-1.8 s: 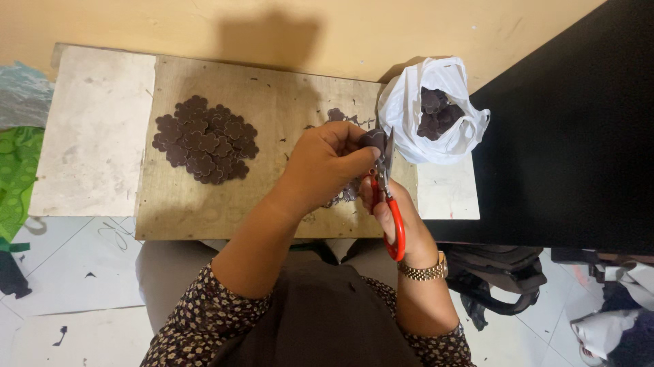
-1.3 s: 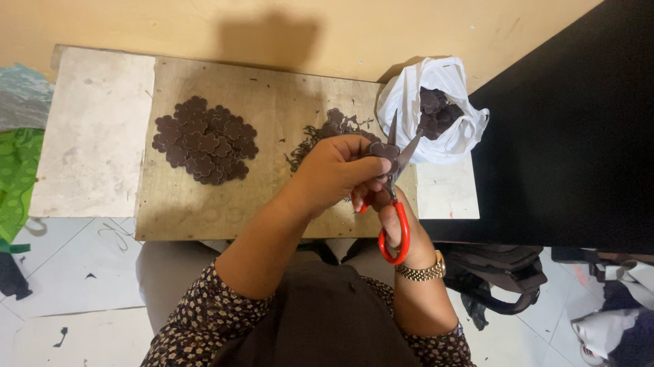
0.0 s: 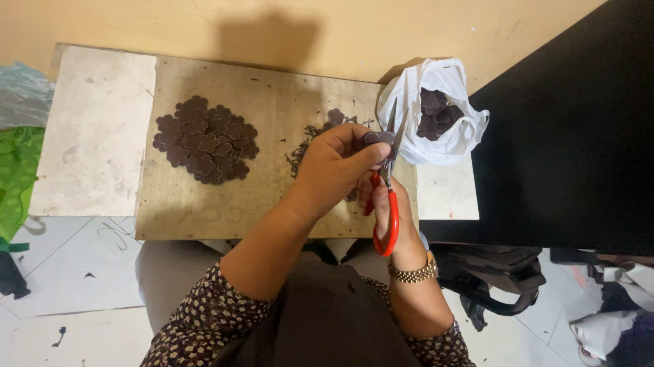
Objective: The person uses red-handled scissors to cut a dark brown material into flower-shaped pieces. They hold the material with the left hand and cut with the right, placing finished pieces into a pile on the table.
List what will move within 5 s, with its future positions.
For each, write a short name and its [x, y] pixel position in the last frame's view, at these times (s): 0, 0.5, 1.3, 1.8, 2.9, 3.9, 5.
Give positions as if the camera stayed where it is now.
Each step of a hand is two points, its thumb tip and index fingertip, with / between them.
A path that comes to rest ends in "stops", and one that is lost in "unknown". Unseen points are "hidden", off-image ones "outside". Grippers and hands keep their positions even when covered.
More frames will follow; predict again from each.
red-handled scissors: [387, 178] [384, 177] [381, 179] [377, 179] [374, 178] [383, 173] [384, 182]
small brown flower cutout: [380, 143] [374, 140] [367, 139] [357, 131] [353, 127] [368, 126] [370, 130]
left hand: [383, 148]/[379, 149] [377, 145]/[375, 145] [372, 142]/[366, 142] [364, 137]/[361, 139] [359, 135]/[359, 135] [367, 136]/[369, 134] [369, 141]/[367, 131]
right hand: [385, 188]/[361, 191] [385, 189]/[362, 197] [377, 190]/[361, 203] [373, 191]/[362, 204] [368, 187]/[358, 203] [371, 187]/[359, 192] [391, 202]/[358, 194]

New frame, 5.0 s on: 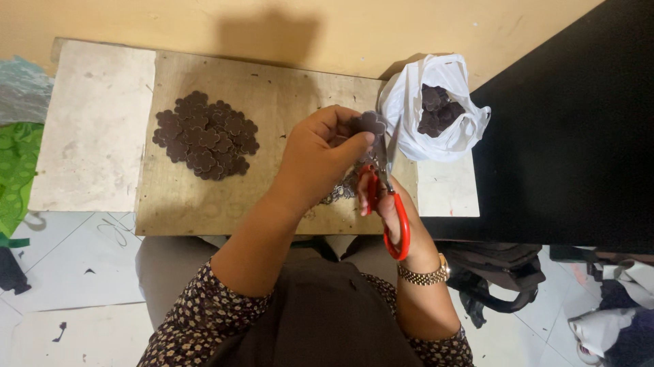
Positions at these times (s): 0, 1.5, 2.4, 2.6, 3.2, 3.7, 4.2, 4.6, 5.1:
small brown flower cutout: [371, 125] [372, 129] [363, 136] [363, 136] [363, 136] [370, 139] [374, 141] stops
left hand: [370, 137]/[368, 126] [375, 141]/[369, 125] [364, 152]/[354, 117] [364, 150]/[353, 115] [363, 150]/[352, 119] [368, 150]/[360, 142] [369, 151]/[364, 146] stops
right hand: [392, 198]/[358, 190] [386, 194]/[368, 203] [378, 201]/[359, 200] [380, 199]/[366, 206] [379, 196]/[370, 208] [381, 202]/[367, 206] [383, 205]/[360, 202] [392, 203]/[360, 207] [382, 197]/[365, 202]

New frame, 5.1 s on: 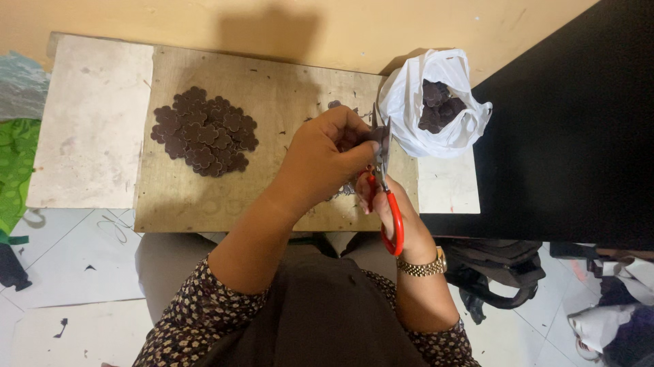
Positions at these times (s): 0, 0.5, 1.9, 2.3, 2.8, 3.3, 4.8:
left hand: [372, 147]/[366, 141] [377, 151]/[376, 149] [376, 143]/[374, 142] [366, 138]/[370, 134] [372, 138]/[366, 144] [374, 133]/[368, 142] [373, 135]/[364, 149]
right hand: [382, 193]/[365, 198] [395, 193]/[364, 200] [390, 186]/[363, 184] [391, 190]/[362, 174] [386, 196]/[359, 191] [385, 188]/[354, 176] [382, 186]/[355, 183]

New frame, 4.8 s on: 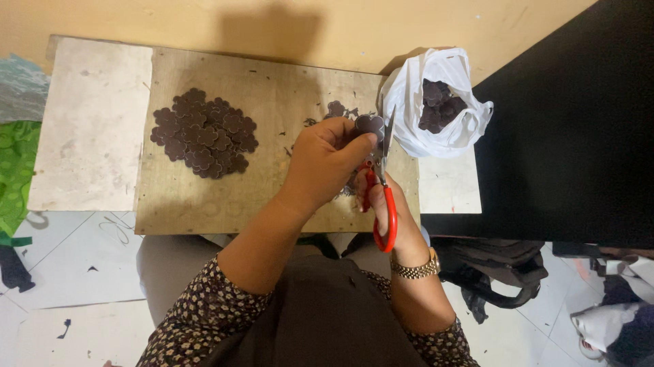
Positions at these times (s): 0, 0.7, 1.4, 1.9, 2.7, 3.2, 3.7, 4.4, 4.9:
small brown flower cutout: [370, 127] [370, 127] [365, 123] [370, 127] [367, 128] [371, 133] [370, 132] [376, 136] [378, 138]
right hand: [382, 188]/[355, 184] [381, 187]/[365, 196] [377, 188]/[366, 200] [380, 189]/[366, 198] [379, 192]/[368, 204] [382, 191]/[365, 200] [380, 190]/[368, 203] [383, 191]/[366, 198] [387, 200]/[359, 198]

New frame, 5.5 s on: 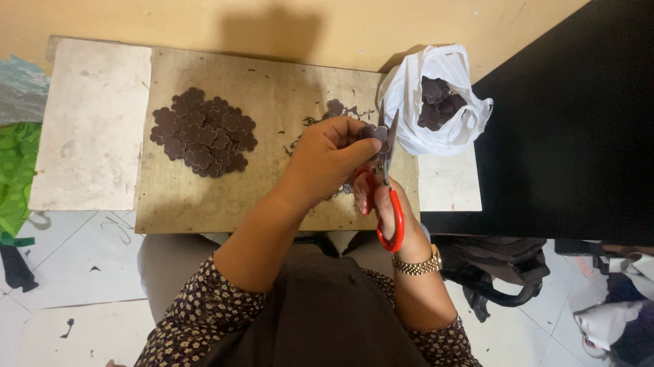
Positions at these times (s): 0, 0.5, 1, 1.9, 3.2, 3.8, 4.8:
red-handled scissors: [384, 175] [384, 168] [382, 168] [376, 167] [379, 164] [373, 168] [372, 168]
small brown flower cutout: [375, 136] [379, 132] [372, 129] [364, 125] [361, 114] [353, 125] hidden
left hand: [372, 145]/[374, 144] [379, 139]/[373, 143] [373, 136]/[370, 139] [361, 131]/[362, 127] [361, 127]/[357, 108] [348, 131]/[353, 117] [288, 176]/[255, 138]
right hand: [386, 187]/[367, 200] [382, 178]/[362, 190] [380, 180]/[361, 188] [372, 179]/[357, 192] [378, 168]/[369, 196] [357, 174]/[372, 174] [361, 176]/[380, 171]

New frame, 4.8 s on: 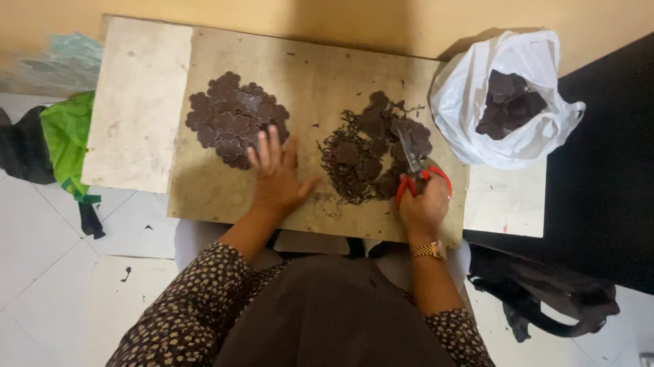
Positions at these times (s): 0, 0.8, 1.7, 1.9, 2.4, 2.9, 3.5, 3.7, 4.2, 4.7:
red-handled scissors: [416, 168] [399, 172] [403, 168] [404, 166] [412, 167] [402, 162] [395, 167] [394, 168] [396, 166] [412, 166]
untrimmed dark brown piece: [346, 153] [346, 153] [345, 148] [346, 148] [368, 160] [365, 158] [368, 156] [367, 154] [366, 152] [392, 142]
left hand: [322, 169]/[292, 125] [327, 158]/[321, 128] [346, 166]/[337, 135] [350, 162]/[341, 134] [369, 163]/[371, 141] [364, 152]/[365, 134] [360, 155]/[363, 136] [358, 156]/[361, 134] [354, 153]/[358, 132] [382, 141]/[380, 127]
right hand: [402, 175]/[425, 173] [386, 181]/[409, 174] [391, 177]/[413, 172] [393, 174]/[414, 167] [398, 165]/[424, 161] [394, 167]/[416, 156] [391, 178]/[407, 161] [390, 181]/[407, 165] [389, 177]/[407, 165] [397, 163]/[426, 153]

